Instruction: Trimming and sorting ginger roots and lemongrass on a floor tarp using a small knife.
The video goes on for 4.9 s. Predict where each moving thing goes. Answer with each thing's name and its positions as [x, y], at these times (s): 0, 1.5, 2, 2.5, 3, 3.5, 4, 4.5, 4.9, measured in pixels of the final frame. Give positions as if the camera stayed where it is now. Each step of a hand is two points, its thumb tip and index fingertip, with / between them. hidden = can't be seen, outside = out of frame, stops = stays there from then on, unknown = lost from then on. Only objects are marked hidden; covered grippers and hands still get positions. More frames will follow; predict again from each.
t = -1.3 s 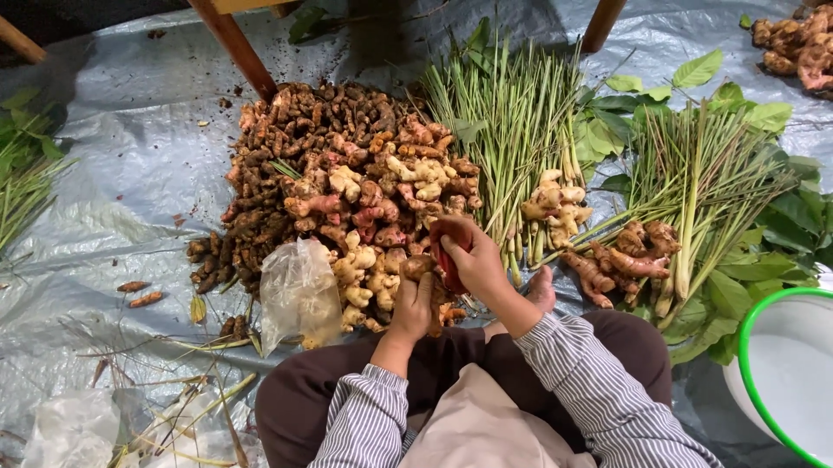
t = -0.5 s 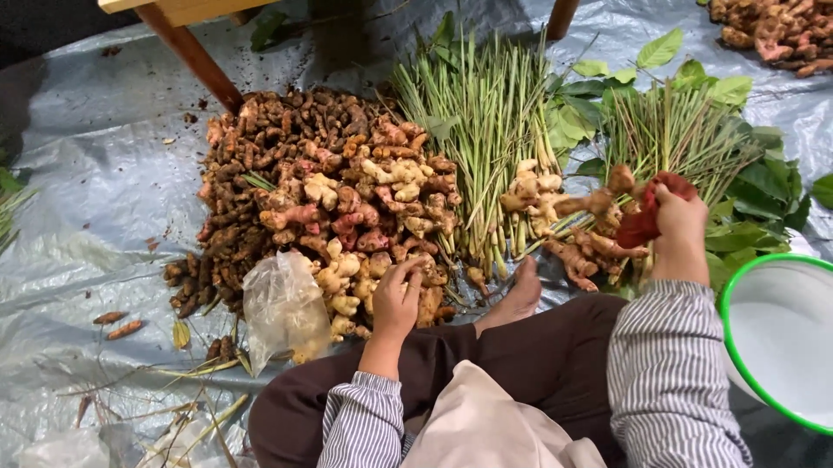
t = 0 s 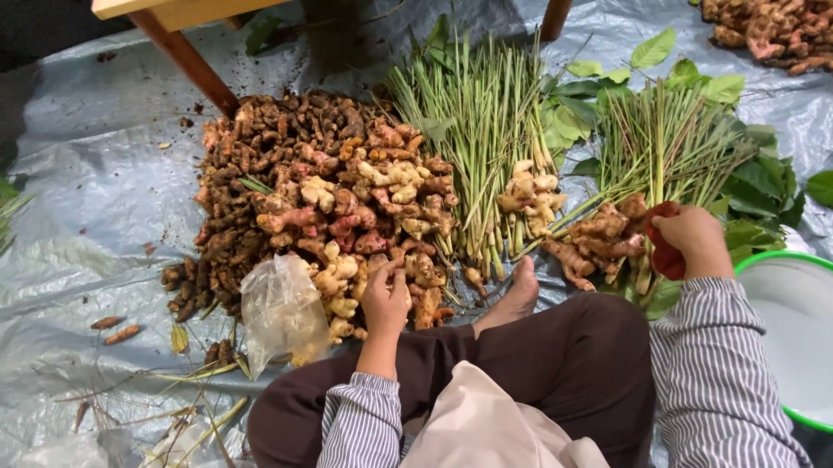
red cloth: [664, 242] hidden hidden [430, 257] [424, 263] [417, 272] [417, 271] [431, 272] [423, 256]
knobby pinkish ginger root: hidden hidden hidden [417, 266] [382, 255] [392, 273] [401, 280] [405, 267] [392, 269]
left hand: [401, 275]/[402, 262] [362, 265]/[363, 254] [363, 268]/[364, 258] [371, 268]/[377, 261] [353, 257]/[377, 254] [377, 265]/[398, 265] [416, 285]/[427, 282] [411, 282]/[404, 279] [386, 259]/[392, 265]
right hand: [658, 223]/[675, 223] [411, 269]/[398, 257] [413, 258]/[402, 246] [421, 246]/[428, 237] [405, 290]/[377, 267] [414, 247]/[397, 226] [412, 243]/[413, 242] [416, 237]/[414, 238] [409, 247]/[414, 233]

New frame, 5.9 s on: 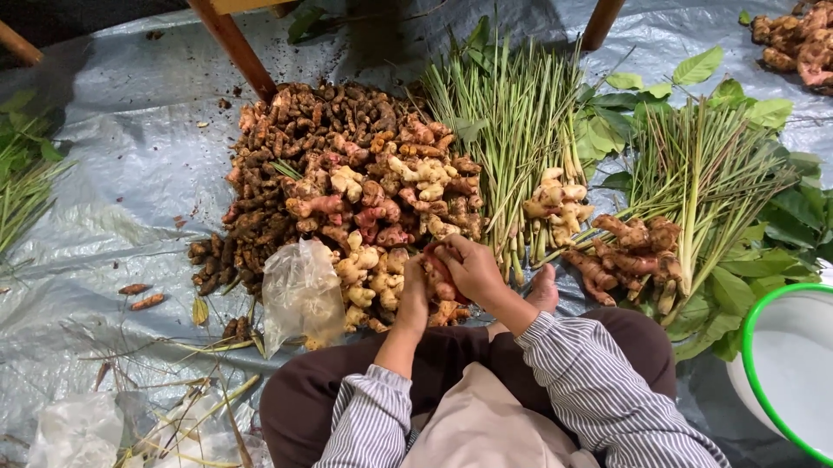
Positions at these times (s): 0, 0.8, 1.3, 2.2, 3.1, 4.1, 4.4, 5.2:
red cloth: [442, 270] [457, 279] [452, 280] [443, 274] [451, 260] [472, 254] [472, 254] [454, 267]
knobby pinkish ginger root: [433, 276] [436, 279] [423, 275] [402, 263] [404, 258] [420, 259] [410, 255] [432, 271]
left hand: [419, 253]/[443, 258] [419, 263]/[451, 274] [400, 273]/[436, 275] [420, 264]/[423, 261] [397, 257]/[388, 246] [422, 267]/[416, 250] [410, 258]/[402, 248] [458, 290]/[436, 259]
right hand: [436, 248]/[434, 249] [447, 241]/[445, 239] [430, 249]/[435, 243] [430, 260]/[432, 254] [472, 219]/[462, 225] [496, 212]/[480, 225] [486, 218]/[477, 216] [452, 226]/[445, 250]

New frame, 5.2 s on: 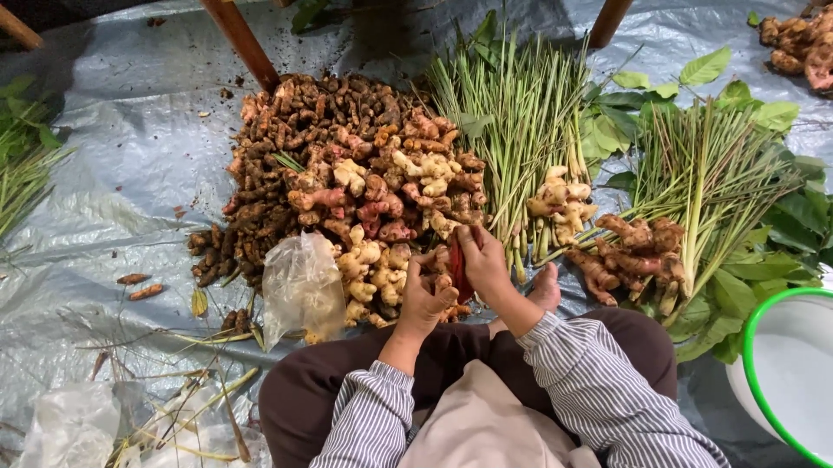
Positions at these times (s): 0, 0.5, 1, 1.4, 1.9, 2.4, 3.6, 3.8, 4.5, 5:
red cloth: [458, 266] [443, 274] [443, 274] [452, 268] [454, 275] [451, 272] [452, 272] [460, 266] [463, 302] [454, 288]
knobby pinkish ginger root: [436, 270] [422, 271] [427, 274] [428, 272] [433, 268] [426, 263] [428, 261] [432, 258] [433, 293] [442, 273]
left hand: [463, 290]/[440, 258] [415, 262]/[433, 253] [413, 260]/[436, 253] [414, 263]/[431, 248] [427, 274]/[439, 276] [415, 271]/[411, 247] [411, 263]/[408, 242] [416, 265]/[408, 243] [433, 274]/[436, 270] [430, 260]/[440, 258]
right hand: [457, 225]/[450, 249] [438, 247]/[425, 239] [437, 249]/[428, 230] [451, 240]/[439, 224] [455, 235]/[447, 236] [446, 241]/[440, 238] [449, 237]/[443, 237] [469, 229]/[461, 227] [436, 274]/[418, 242] [446, 240]/[437, 238]

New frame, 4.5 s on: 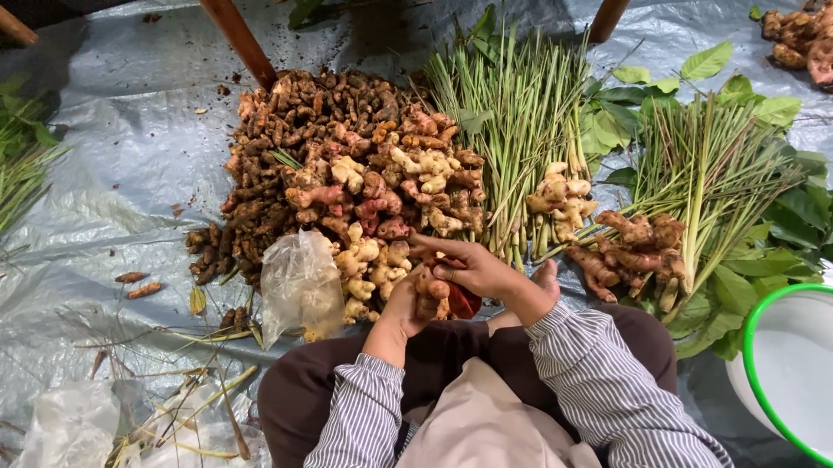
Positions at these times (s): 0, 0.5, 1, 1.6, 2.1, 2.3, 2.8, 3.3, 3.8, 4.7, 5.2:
red cloth: [462, 299] [453, 285] [446, 279] [449, 277] [447, 279] [448, 274] [441, 287] [447, 285] [468, 284] [644, 234] [598, 248]
knobby pinkish ginger root: [432, 290] [441, 270] [415, 252] [416, 253] [422, 251] [414, 256] [413, 255] [411, 256] [442, 283] [629, 199] [617, 233]
left hand: [432, 271]/[435, 267] [429, 257]/[439, 255] [424, 251]/[414, 275] [433, 254]/[419, 274] [427, 251]/[430, 271] [397, 248]/[412, 262] [405, 259]/[419, 250] [396, 252]/[421, 259] [424, 267]/[439, 288] [420, 258]/[432, 255] [423, 263]/[433, 259]
right hand: [435, 271]/[416, 239] [445, 237]/[436, 235] [436, 243]/[429, 244] [450, 234]/[444, 253] [447, 232]/[440, 261] [451, 227]/[437, 241] [440, 243]/[433, 264] [437, 242]/[440, 262] [432, 267]/[436, 254] [656, 186]/[656, 190] [606, 252]/[613, 241]

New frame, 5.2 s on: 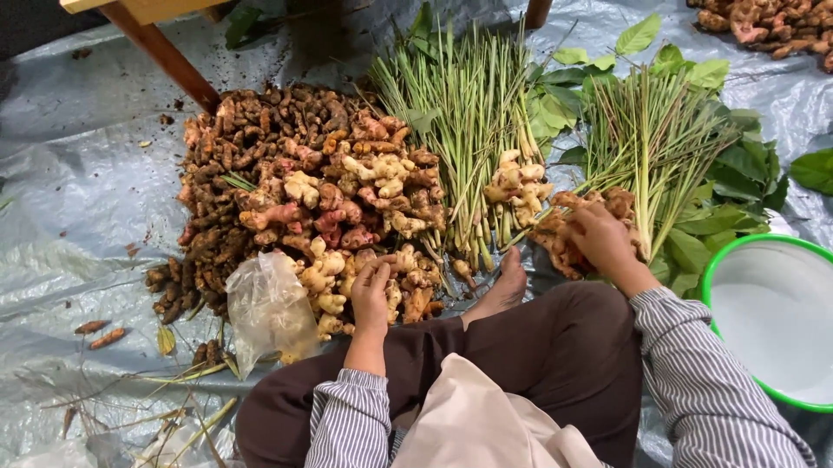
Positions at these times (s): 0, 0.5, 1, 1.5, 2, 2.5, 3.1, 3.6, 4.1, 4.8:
red cloth: [555, 229] [517, 246] [483, 262] [419, 295] [427, 281] [437, 264] [415, 263] [423, 265] [421, 264] [414, 279]
orange-brown ginger root: [418, 302] [418, 302] [418, 302] [412, 295] [407, 290] [391, 233] [382, 257] [401, 265] [394, 271] [377, 269]
left hand: [385, 264]/[395, 259] [396, 265]/[404, 261] [343, 264]/[353, 255] [334, 264]/[342, 256] [334, 266]/[341, 258] [391, 256]/[385, 245] [379, 254]/[372, 248] [404, 267]/[418, 263] [406, 268]/[407, 266] [338, 257]/[379, 261]
right hand: [566, 232]/[571, 220] [559, 234]/[568, 229] [450, 244]/[447, 232] [423, 291]/[413, 269] [421, 295]/[425, 265] [406, 252]/[412, 226] [405, 222]/[400, 214] [410, 224]/[406, 234] [401, 232]/[405, 237] [394, 238]/[390, 247]

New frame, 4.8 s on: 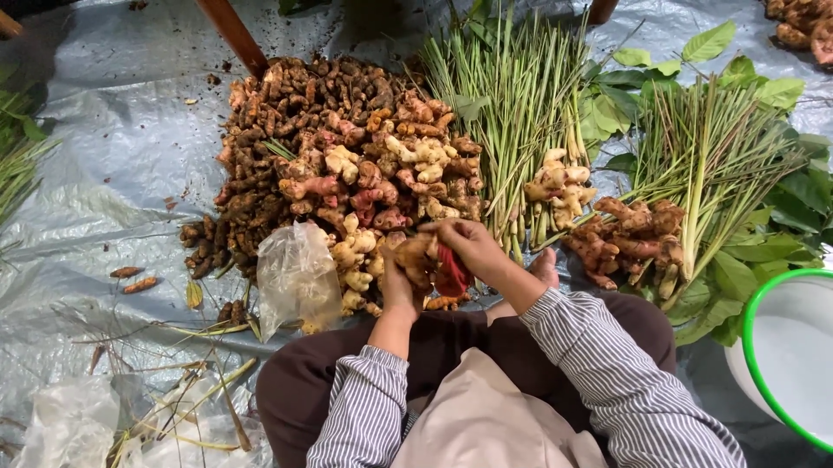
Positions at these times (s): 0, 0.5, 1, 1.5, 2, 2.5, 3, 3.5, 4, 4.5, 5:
red cloth: [452, 272] [451, 266] [454, 276] [449, 290] [437, 268] [441, 261] [436, 260] [440, 263] [455, 245] [459, 258] [455, 269]
orange-brown ginger root: [418, 257] [433, 273] [423, 255] [404, 242] [412, 253] [414, 251] [412, 248] [415, 250] [425, 245] [426, 254] [435, 280]
left hand: [377, 241]/[417, 249] [415, 246]/[441, 275] [411, 242]/[399, 240] [392, 249]/[401, 246] [390, 246]/[411, 244] [399, 245]/[418, 241] [424, 250]/[423, 235] [397, 245]/[410, 256] [418, 245]/[419, 221] [402, 248]/[417, 231] [430, 266]/[436, 274]
right hand: [437, 228]/[431, 236] [438, 226]/[441, 240] [438, 231]/[432, 241] [421, 272]/[417, 244] [424, 247]/[422, 223] [424, 242]/[425, 206] [425, 249]/[424, 212] [427, 246]/[421, 217] [449, 203]/[432, 210] [436, 226]/[435, 243] [431, 242]/[429, 242]

